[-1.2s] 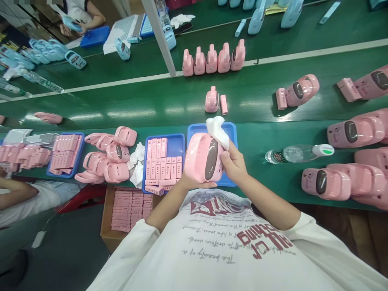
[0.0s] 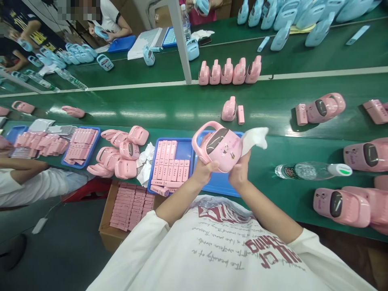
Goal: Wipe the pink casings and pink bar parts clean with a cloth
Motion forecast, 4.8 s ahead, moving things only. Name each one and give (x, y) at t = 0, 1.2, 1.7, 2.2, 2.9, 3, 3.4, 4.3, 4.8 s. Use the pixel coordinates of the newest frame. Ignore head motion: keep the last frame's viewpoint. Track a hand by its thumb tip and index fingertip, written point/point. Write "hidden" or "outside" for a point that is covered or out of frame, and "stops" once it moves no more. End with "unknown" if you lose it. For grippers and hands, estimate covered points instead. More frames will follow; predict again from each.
pink casing with handle: (219, 148) hidden (334, 159) stops
pink casing with handle: (138, 135) (135, 138) (141, 129) (217, 157) (226, 172) (225, 172) (233, 177) (217, 168) (245, 150)
white wiping cloth: (254, 140) hidden hidden (324, 153) (243, 154) (242, 153) (244, 167) (337, 164) hidden
clear plastic bottle: (312, 171) (312, 171) (312, 171) (312, 171) (312, 171) (312, 171) (312, 171) (301, 170) hidden
left hand: (217, 162)/(216, 137) (142, 142)/(133, 138) (140, 131)/(136, 129) (201, 157)/(207, 155) (236, 155)/(236, 151) (236, 154)/(236, 150) (236, 156)/(239, 163) (220, 181)/(208, 156) (230, 195)/(209, 144)

